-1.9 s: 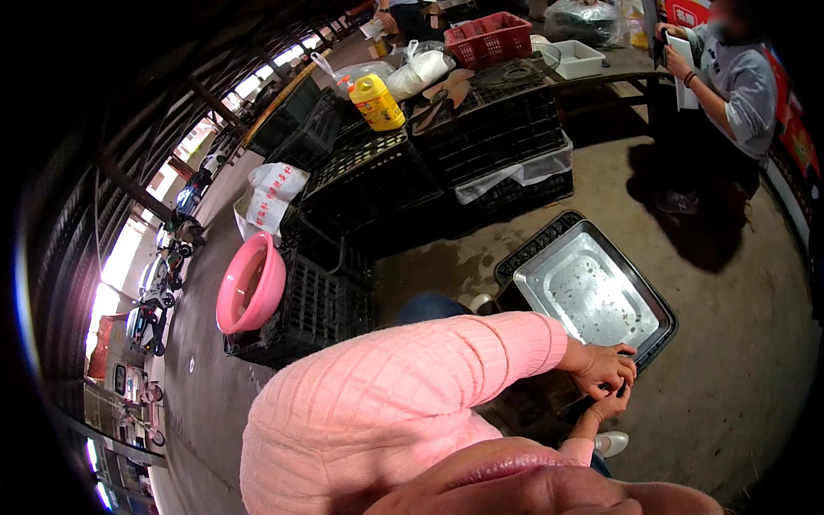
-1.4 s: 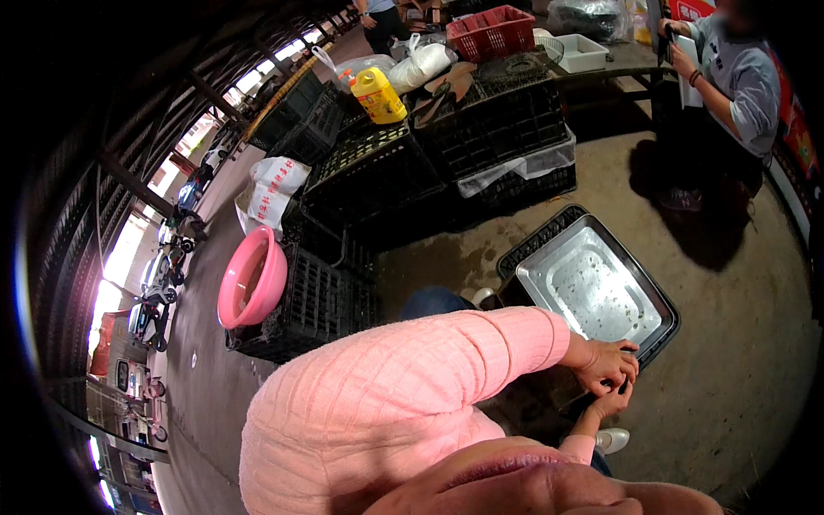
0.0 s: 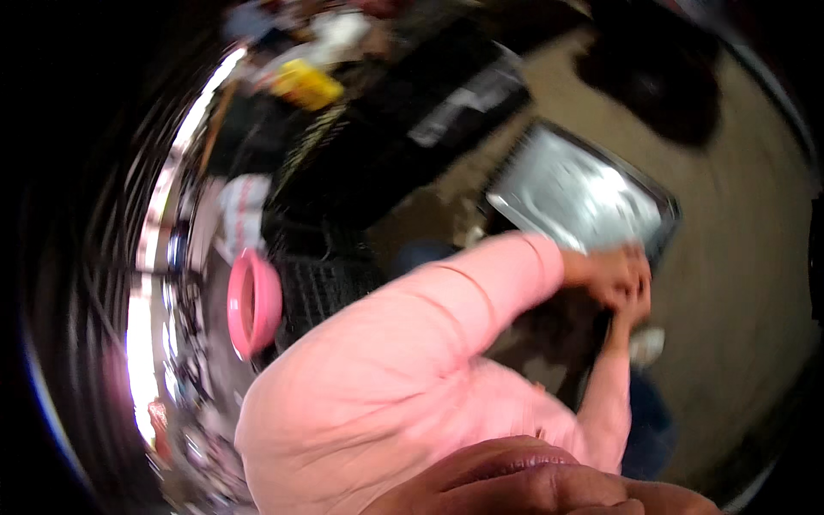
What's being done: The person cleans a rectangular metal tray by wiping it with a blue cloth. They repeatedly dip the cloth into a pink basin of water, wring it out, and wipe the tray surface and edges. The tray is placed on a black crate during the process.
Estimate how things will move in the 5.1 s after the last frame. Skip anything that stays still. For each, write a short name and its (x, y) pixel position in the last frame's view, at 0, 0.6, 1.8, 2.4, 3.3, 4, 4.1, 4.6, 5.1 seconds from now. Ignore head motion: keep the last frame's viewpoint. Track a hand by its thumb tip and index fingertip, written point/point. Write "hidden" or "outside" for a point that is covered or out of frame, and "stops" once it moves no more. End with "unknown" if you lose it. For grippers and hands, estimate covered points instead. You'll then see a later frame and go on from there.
dark cloth: hidden (643, 281) (658, 242) (649, 257) (657, 263) (625, 294) (621, 305) (520, 347) (525, 306)
rectangular metal tray on a box-shaped base: (575, 196) (575, 196) (575, 196) (575, 196) (575, 196) (575, 196) (575, 196) (575, 196) (596, 206)
left hand: (624, 302)/(628, 296) (616, 296)/(619, 289) (615, 292)/(618, 286) (614, 292)/(617, 286) (615, 293)/(619, 287) (626, 289)/(629, 289) (636, 287)/(641, 287) (520, 299)/(541, 318) (518, 290)/(525, 297)
right hand: (629, 280)/(636, 270) (658, 271)/(657, 271) (646, 236)/(653, 226) (659, 239)/(663, 226) (685, 237)/(689, 231) (624, 304)/(629, 294) (627, 310)/(632, 303) (524, 332)/(536, 311) (598, 319)/(605, 323)

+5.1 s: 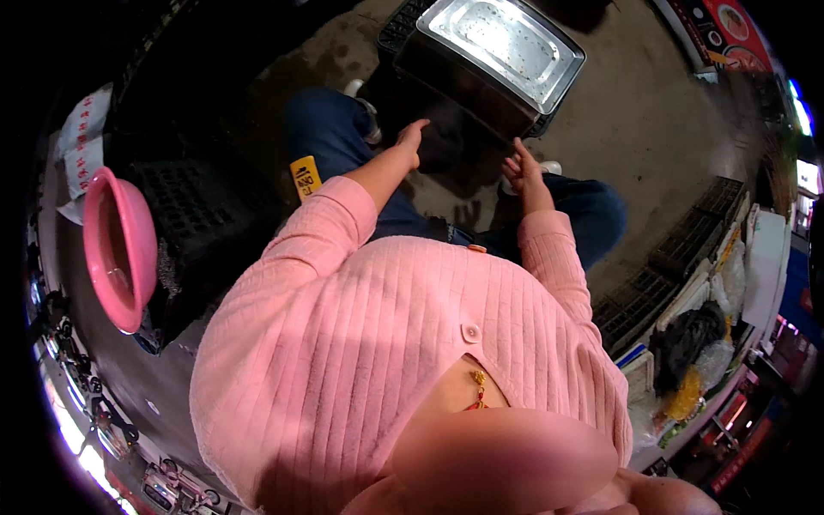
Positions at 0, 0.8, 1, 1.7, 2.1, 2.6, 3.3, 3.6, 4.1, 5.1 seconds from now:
dark cloth: (438, 136) (450, 144) (447, 141) (382, 83) (459, 30) (473, 28) (438, 95) (428, 80) (424, 35) outside
rectangular metal tray on a box-shaped base: (502, 49) (533, 58) (544, 60) (527, 51) stops
left hand: (430, 120)/(434, 129) (433, 119)/(427, 129) (436, 114)/(419, 122) (398, 57)/(393, 60) outside (469, 19)/(468, 25) (447, 80)/(442, 85) (418, 54)/(432, 63) (387, 2)/outside outside
right hand: (516, 143)/(517, 150) (569, 139)/(557, 141) (570, 153)/(562, 152) (519, 108)/(529, 67) (519, 103)/(527, 67) (514, 103)/(525, 68) (526, 108)/(534, 72) (513, 104)/(517, 64) (520, 87)/(515, 64) (516, 103)/(524, 63)

